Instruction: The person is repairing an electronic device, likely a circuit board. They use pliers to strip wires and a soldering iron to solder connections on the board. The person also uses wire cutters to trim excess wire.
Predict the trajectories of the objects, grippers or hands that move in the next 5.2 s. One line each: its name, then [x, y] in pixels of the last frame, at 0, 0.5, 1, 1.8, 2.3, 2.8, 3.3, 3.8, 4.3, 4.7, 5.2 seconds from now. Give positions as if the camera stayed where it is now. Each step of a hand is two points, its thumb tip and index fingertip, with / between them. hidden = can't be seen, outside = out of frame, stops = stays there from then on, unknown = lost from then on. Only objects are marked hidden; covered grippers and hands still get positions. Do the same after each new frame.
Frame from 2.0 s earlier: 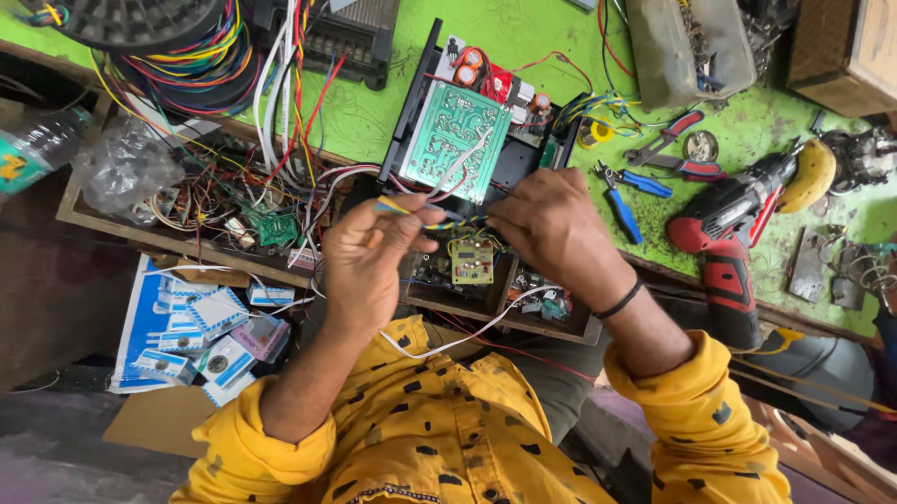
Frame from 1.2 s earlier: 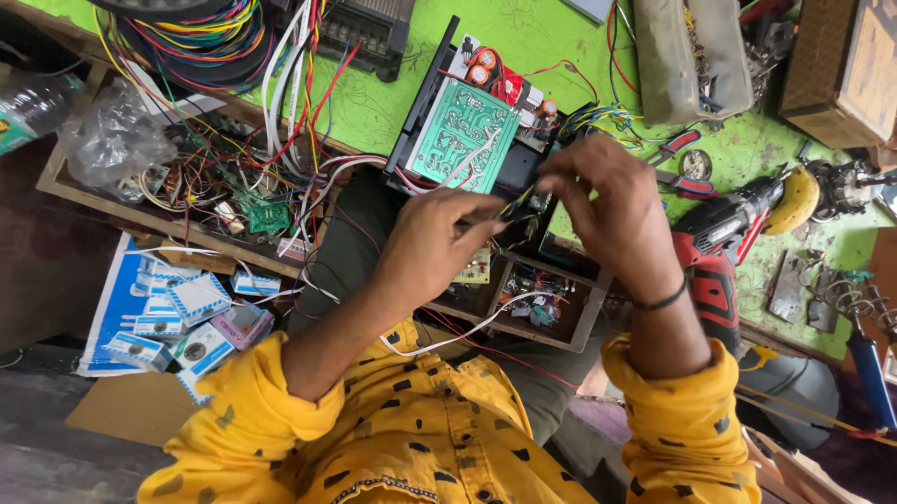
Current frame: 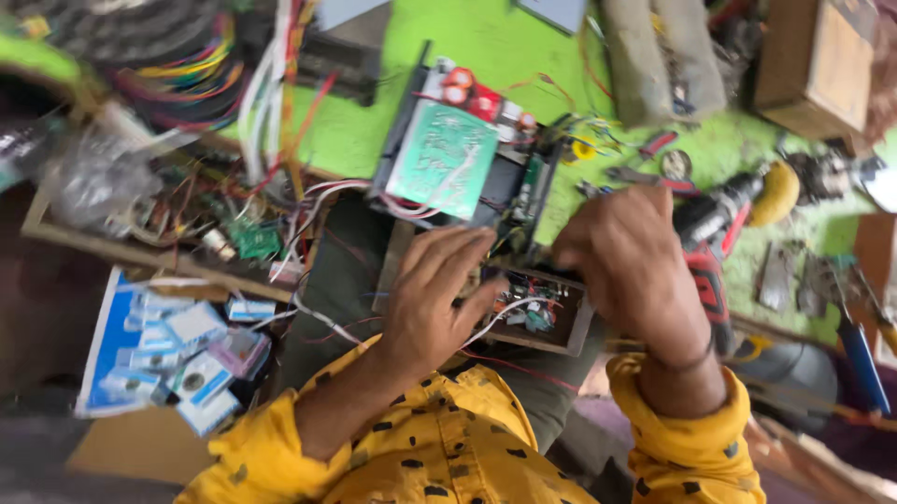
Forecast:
blue-handled wire cutters: [594, 190] [594, 190] [585, 205] [541, 341] [535, 343] [525, 344] [547, 350] [614, 324] [586, 206] stops
twisted blue, yellow and green wires: [502, 238] [516, 360] [553, 310] [557, 327] [551, 322] [545, 321] [552, 308] [399, 245] [481, 237] [520, 274] [509, 274]
left hand: [496, 284]/[484, 249] [495, 356]/[501, 342] [535, 320]/[536, 307] [543, 328]/[544, 317] [535, 325]/[538, 312] [535, 324]/[536, 313] [545, 322]/[548, 311] [360, 230]/[364, 223] [481, 239]/[480, 233] [514, 280]/[513, 269] [509, 286]/[504, 274]
right hand: [554, 244]/[564, 241] [684, 199]/[695, 187] [570, 229]/[601, 180] [522, 356]/[541, 319] [513, 358]/[530, 327] [502, 355]/[519, 329] [555, 342]/[546, 336] [581, 321]/[622, 290] [563, 208]/[599, 179] [527, 272]/[525, 265] [522, 279]/[515, 278]

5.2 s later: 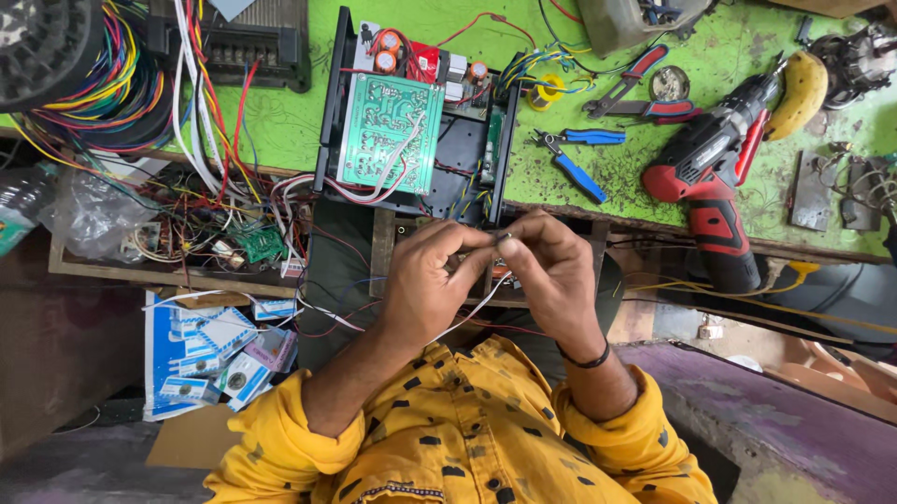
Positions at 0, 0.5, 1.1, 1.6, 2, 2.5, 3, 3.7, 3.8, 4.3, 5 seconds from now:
red and grey wire stripper pliers: [635, 94] [635, 94] [635, 94] [635, 94] [635, 94] [624, 83] [718, 34] [567, 317] [549, 310] [528, 313] [559, 282]
twisted blue, yellow and green wires: [495, 238] [486, 240] [484, 247] [477, 244] [461, 236] [462, 222] [468, 210] [515, 289] [515, 291] [500, 293] [473, 274]
left hand: [495, 251]/[487, 240] [479, 247]/[480, 247] [477, 253]/[476, 252] [470, 256]/[473, 253] [449, 245]/[454, 234] [450, 229]/[462, 221] [463, 220]/[460, 218] [512, 299]/[510, 280] [509, 300]/[506, 284] [495, 302]/[495, 286] [471, 274]/[471, 275]
right hand: [510, 241]/[504, 241] [500, 243]/[496, 244] [498, 248]/[496, 248] [490, 249]/[485, 252] [642, 88]/[654, 75] [623, 106]/[620, 61] [798, 6]/outside [559, 344]/[568, 307] [544, 336]/[554, 289] [523, 336]/[526, 300] [526, 318]/[519, 289]

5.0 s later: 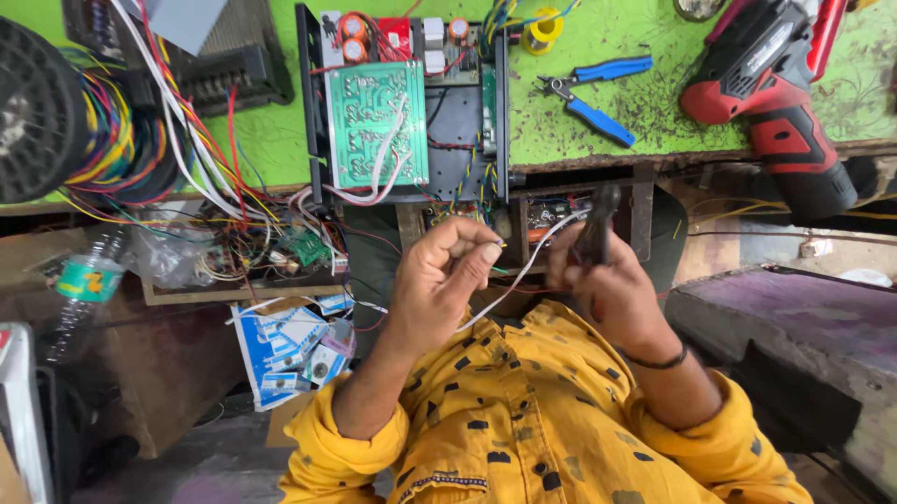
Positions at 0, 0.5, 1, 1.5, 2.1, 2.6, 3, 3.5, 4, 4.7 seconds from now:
red and grey wire stripper pliers: [596, 238] [543, 267] [537, 272] [535, 272] [542, 261] [532, 270] [534, 278] [534, 277] [537, 278] [589, 143]
twisted blue, yellow and green wires: [499, 245] [505, 249] [503, 250] [501, 247] [481, 245] [491, 254] [494, 257] [496, 256] [496, 259] [458, 210]
left hand: [496, 245]/[498, 246] [499, 253]/[501, 246] [503, 254]/[502, 256] [503, 253]/[502, 257] [498, 263]/[498, 233] [499, 262]/[497, 255] [505, 263]/[504, 257] [505, 263]/[504, 258] [508, 262]/[505, 258] [472, 219]/[474, 204]
right hand: [570, 279]/[558, 249] [538, 289]/[531, 239] [534, 296]/[532, 253] [536, 289]/[541, 275] [539, 279]/[539, 240] [524, 291]/[522, 244] [533, 296]/[529, 278] [530, 292]/[525, 276] [534, 296]/[542, 286] [568, 171]/[579, 140]

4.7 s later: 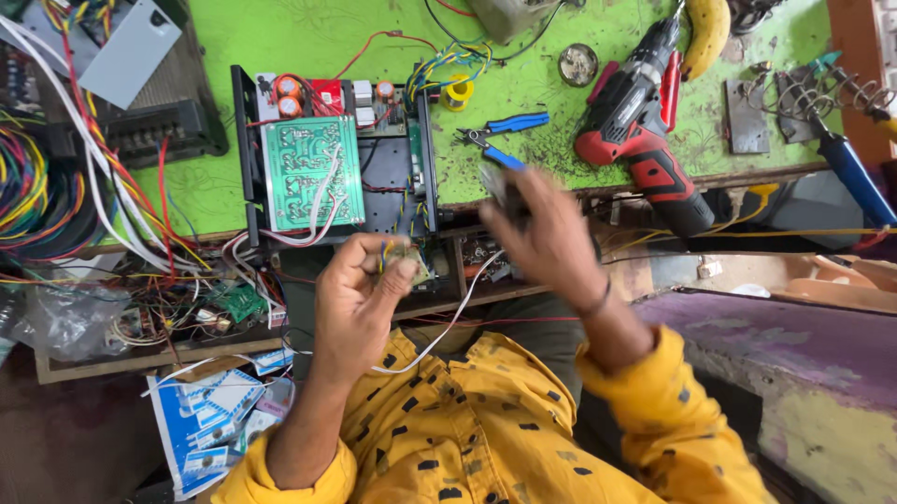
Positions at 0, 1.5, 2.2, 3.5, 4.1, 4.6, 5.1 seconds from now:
red and grey wire stripper pliers: [503, 189] [507, 130] stops
small round flux tin: [577, 64] [453, 245] [448, 257] [443, 237] [469, 256] [463, 264] [461, 265]
twisted blue, yellow and green wires: [392, 253] [417, 250] [414, 249] [422, 252] [458, 275] [449, 270] [448, 267]
left hand: [406, 261]/[407, 247] [416, 260]/[411, 262] [414, 261]/[406, 262] [416, 265]/[414, 276] [452, 282]/[444, 291] [449, 274]/[437, 285] [444, 269]/[437, 282]
right hand: [490, 214]/[497, 187] [446, 284]/[461, 205] [447, 289]/[450, 218] [452, 268]/[452, 196] [481, 283]/[474, 227] [471, 293]/[461, 236] [473, 291]/[459, 234]

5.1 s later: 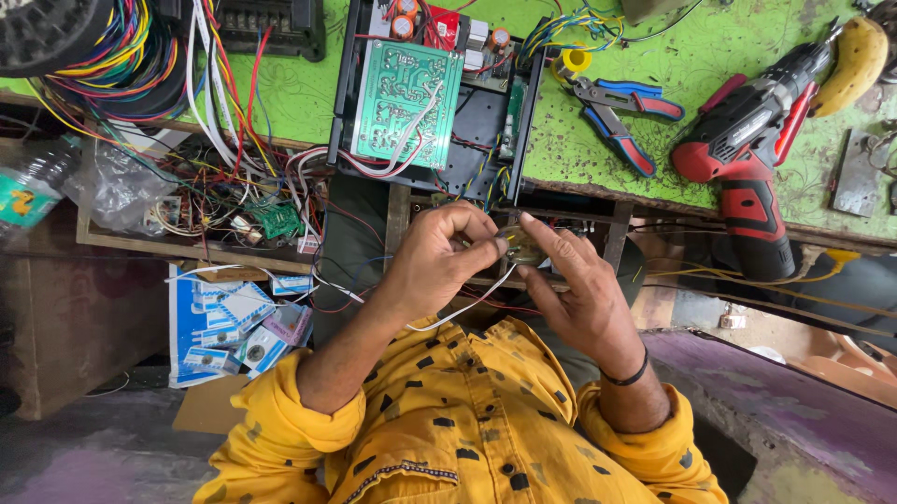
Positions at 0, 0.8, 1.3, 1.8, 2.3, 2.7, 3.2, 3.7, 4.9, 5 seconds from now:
small round flux tin: [524, 244] [657, 55] stops
blue-handled soldering iron: hidden hidden hidden hidden [622, 7] [604, 36] [638, 64] [796, 134] [704, 24] [842, 15]
black device chassis with green circuit board: [432, 102] [432, 102] [432, 102] [432, 102] [431, 104] [429, 110] [470, 95] [455, 80] stops
small yellow solder spool: [573, 62] [573, 62] [573, 62] [573, 62] [573, 62] [573, 62] [573, 62] [573, 62] outside [699, 48]
twisted blue, yellow and green wires: [506, 242] [449, 210] [426, 194] [433, 201] [418, 188] [393, 163] [427, 117] [338, 130] [406, 131] [404, 137]
left hand: [503, 243]/[490, 254] [437, 223]/[449, 222] [421, 211]/[429, 213] [432, 213]/[430, 216] [424, 198]/[420, 204] [399, 172]/[395, 181] [432, 126]/[421, 134] [352, 130]/[349, 127] [410, 126]/[403, 120] [405, 133]/[398, 128]
right hand: [523, 273]/[529, 212] [818, 210]/[874, 200] outside unknown

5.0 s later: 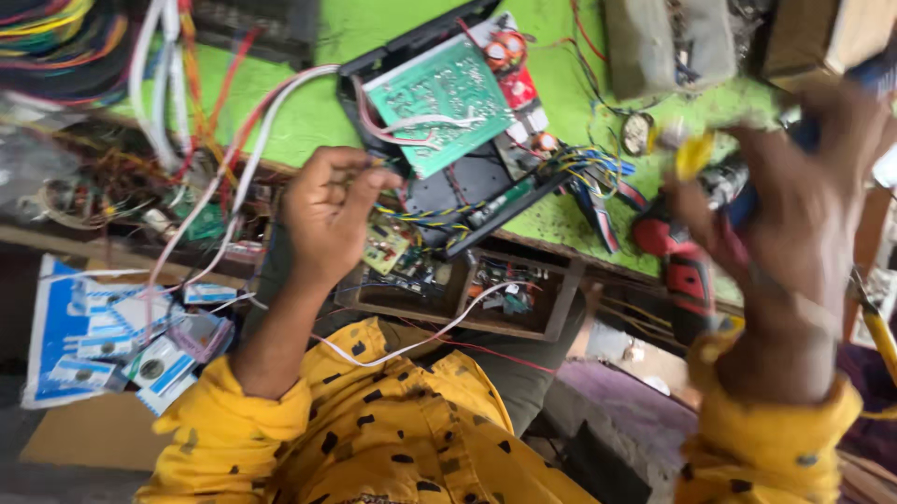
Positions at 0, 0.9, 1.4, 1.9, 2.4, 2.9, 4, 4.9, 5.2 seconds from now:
blue-handled soldering iron: [792, 147] [612, 244] [606, 224] [607, 225] [616, 229] [744, 378] [660, 357] [675, 295] [652, 296]
small yellow solder spool: [685, 151] [564, 230] [567, 223] [563, 223] [553, 220] [561, 228] stops
twisted blue, yellow and green wires: [381, 165] [356, 168] [370, 154] [371, 154] [372, 149] [357, 187] [316, 218] [417, 221] [409, 227]
left hand: [383, 162]/[376, 154] [362, 148]/[349, 139] [382, 140]/[376, 131] [384, 141]/[376, 132] [387, 136]/[381, 128] [355, 188]/[342, 179] [333, 228]/[319, 242] [428, 223]/[407, 217] [427, 223]/[407, 218]
right hand: [664, 182]/[707, 141] [542, 242]/[571, 219] [547, 222]/[559, 183] [550, 230]/[561, 188] [557, 210]/[573, 168] [730, 413]/[751, 381] [692, 384]/[696, 370] [688, 320]/[691, 300] [682, 320]/[682, 302]

